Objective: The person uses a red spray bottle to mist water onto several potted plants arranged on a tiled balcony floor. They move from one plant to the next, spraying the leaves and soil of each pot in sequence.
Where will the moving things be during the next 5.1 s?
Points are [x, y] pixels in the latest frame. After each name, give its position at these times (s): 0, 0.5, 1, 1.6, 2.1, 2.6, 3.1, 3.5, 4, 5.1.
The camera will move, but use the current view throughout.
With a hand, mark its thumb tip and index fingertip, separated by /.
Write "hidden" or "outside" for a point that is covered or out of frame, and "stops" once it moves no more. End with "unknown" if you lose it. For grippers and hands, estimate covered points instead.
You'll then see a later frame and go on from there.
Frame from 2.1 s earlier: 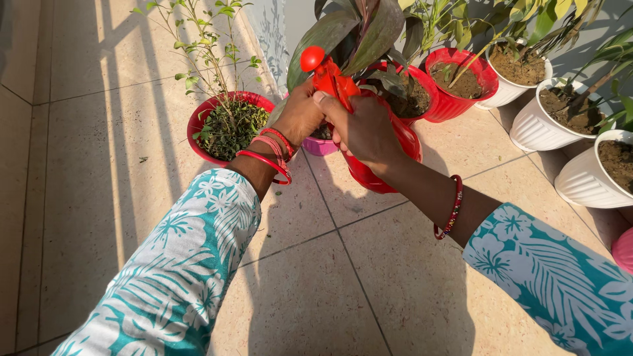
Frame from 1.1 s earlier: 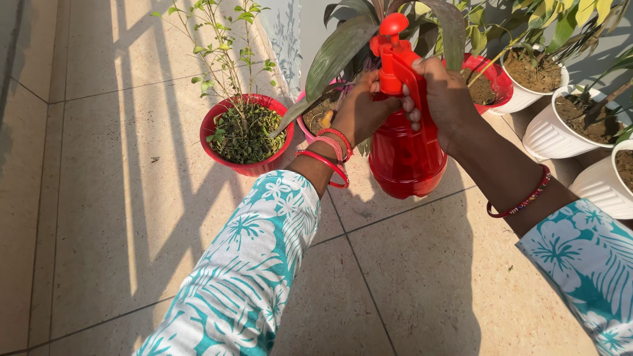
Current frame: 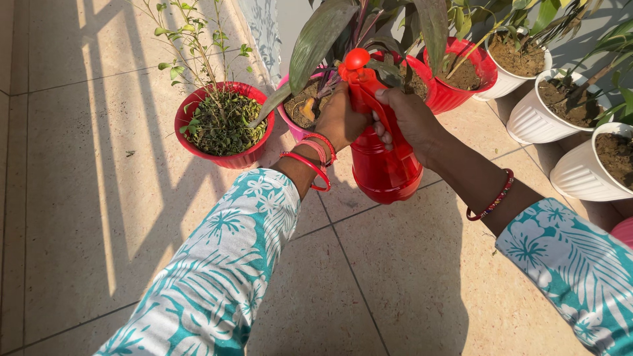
red spray bottle: [381, 141] [381, 148] [384, 154] [385, 152] [378, 150] [388, 154] [401, 151] [409, 138] [396, 134] [404, 141]
left hand: [370, 117]/[357, 91] [369, 124]/[353, 100] [373, 128]/[363, 103] [374, 125]/[374, 101] [376, 121]/[370, 98] [374, 118]/[371, 92] [383, 129]/[381, 98] [403, 133]/[387, 97] [396, 122]/[378, 98] [391, 131]/[376, 104]
right hand: [382, 90]/[378, 116] [377, 95]/[376, 126] [383, 94]/[381, 131] [392, 83]/[384, 131] [398, 91]/[383, 129] [397, 96]/[390, 131] [403, 95]/[398, 124] [417, 59]/[399, 93] [391, 72]/[390, 96] [384, 84]/[389, 108]

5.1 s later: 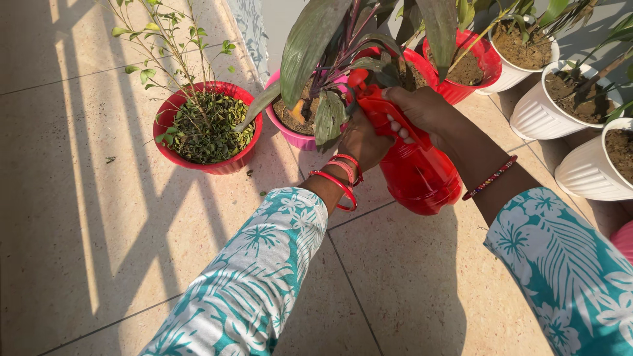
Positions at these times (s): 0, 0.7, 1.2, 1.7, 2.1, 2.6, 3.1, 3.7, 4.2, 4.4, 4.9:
red spray bottle: [405, 151] [404, 174] [376, 183] [348, 189] [335, 178] [323, 171] [317, 180] [326, 184] [332, 179] [336, 180] [340, 186]
left hand: [392, 139]/[376, 108] [377, 147]/[352, 117] [358, 146]/[331, 119] [324, 137]/[303, 116] [310, 100]/[298, 107] [295, 73]/[291, 84] [302, 83]/[303, 98] [298, 83]/[296, 97] [302, 84]/[292, 84] [303, 87]/[287, 83] [270, 50]/[262, 46]
right hand: [385, 89]/[390, 116] [375, 116]/[384, 143] [350, 119]/[358, 149] [321, 124]/[326, 151] [310, 114]/[317, 149] [305, 94]/[313, 86] [322, 83]/[314, 130] [317, 113]/[311, 137] [316, 108]/[319, 134] [320, 107]/[322, 129] [318, 110]/[326, 142]

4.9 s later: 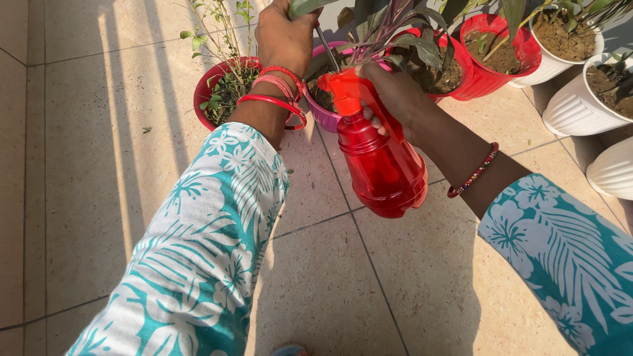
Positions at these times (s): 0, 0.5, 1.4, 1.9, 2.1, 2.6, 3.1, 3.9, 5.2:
red spray bottle: [374, 148] [375, 139] [382, 149] [372, 138] [374, 138] [366, 128] [371, 134] [395, 139] [404, 138]
left hand: [314, 12]/[305, 9] [345, 45]/[328, 43] [364, 42]/[342, 42] [354, 38]/[318, 48] [370, 42]/[333, 53] [406, 56]/[384, 41] [384, 50]/[352, 42] [393, 60]/[361, 59] [394, 66]/[380, 71]
right hand: [361, 68]/[365, 102] [362, 59]/[363, 91] [375, 57]/[372, 89] [367, 50]/[367, 84] [378, 42]/[370, 87] [408, 35]/[378, 91] [392, 55]/[380, 101] [395, 68]/[390, 113] [392, 87]/[391, 120]

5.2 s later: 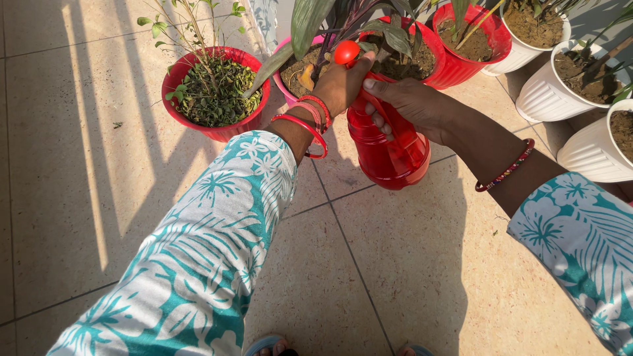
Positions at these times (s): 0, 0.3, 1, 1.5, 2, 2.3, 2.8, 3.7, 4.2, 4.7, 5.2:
red spray bottle: [383, 129] [382, 133] [385, 136] [391, 133] [402, 141] [403, 142] [402, 141] [398, 134] [400, 131] [400, 131] [406, 128]
left hand: [371, 55]/[359, 61] [373, 51]/[365, 60] [372, 56]/[370, 72] [376, 56]/[373, 74] [379, 53]/[381, 72] [379, 46]/[385, 70] [379, 46]/[382, 76] [380, 42]/[364, 50] [384, 46]/[363, 49] [380, 48]/[358, 47] [390, 41]/[384, 48]
right hand: [367, 76]/[368, 110] [379, 62]/[376, 114] [389, 63]/[378, 109] [399, 75]/[377, 100] [390, 56]/[395, 105] [388, 56]/[396, 105] [396, 68]/[393, 98] [399, 46]/[397, 87] [397, 51]/[392, 87] [398, 56]/[390, 87] [403, 53]/[396, 86]

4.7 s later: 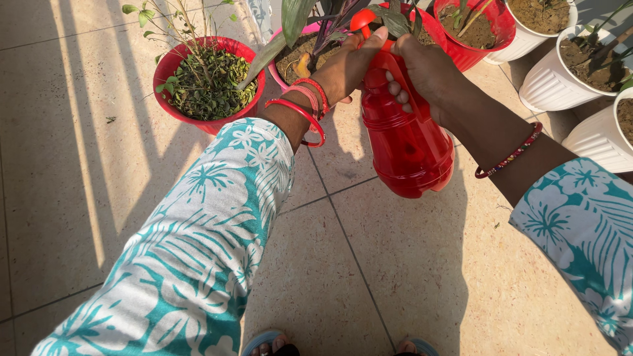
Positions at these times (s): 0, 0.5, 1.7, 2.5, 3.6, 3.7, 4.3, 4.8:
red spray bottle: [401, 123] [407, 119] [411, 113] [409, 113] [405, 116] [397, 121] [380, 127] [359, 128]
left hand: [380, 35]/[356, 34] [390, 27]/[383, 35] [394, 43]/[387, 37] [381, 21]/[376, 28] [359, 12]/[362, 56] [355, 11]/[359, 64] [337, 22]/[344, 58] [306, 36]/[314, 64]
right hand: [399, 43]/[391, 76] [404, 39]/[396, 75] [411, 30]/[401, 65] [407, 36]/[398, 69] [398, 43]/[388, 77] [392, 41]/[378, 78] [374, 47]/[362, 85] [345, 63]/[340, 93]

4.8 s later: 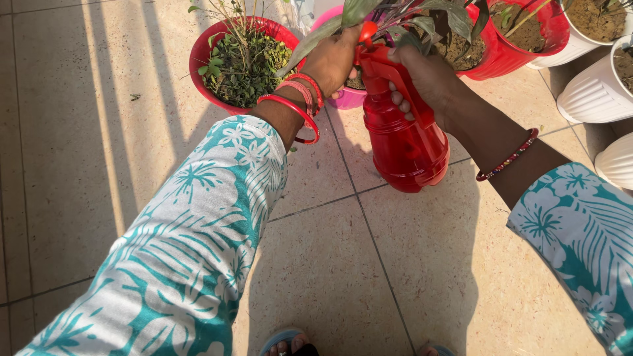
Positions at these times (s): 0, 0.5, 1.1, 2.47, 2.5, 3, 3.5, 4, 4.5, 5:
red spray bottle: [400, 122] [401, 128] [441, 138] [477, 109] [481, 105] [465, 131] [487, 124] [495, 121] [507, 92] [563, 71]
left hand: [355, 22]/[356, 52] [366, 31]/[362, 41] [445, 51]/[421, 62] [412, 31]/[385, 68] [410, 31]/[386, 74] [426, 23]/[409, 47] [433, 44]/[415, 74] [474, 71]/[453, 85] [497, 42]/[495, 61] outside/[537, 7]
right hand: [397, 52]/[386, 84] [392, 59]/[386, 86] [452, 81]/[432, 105] [446, 87]/[457, 107] [446, 88]/[457, 105] [455, 75]/[458, 111] [485, 66]/[477, 99] [504, 66]/[495, 97] [559, 19]/[524, 54] outside/[589, 8]

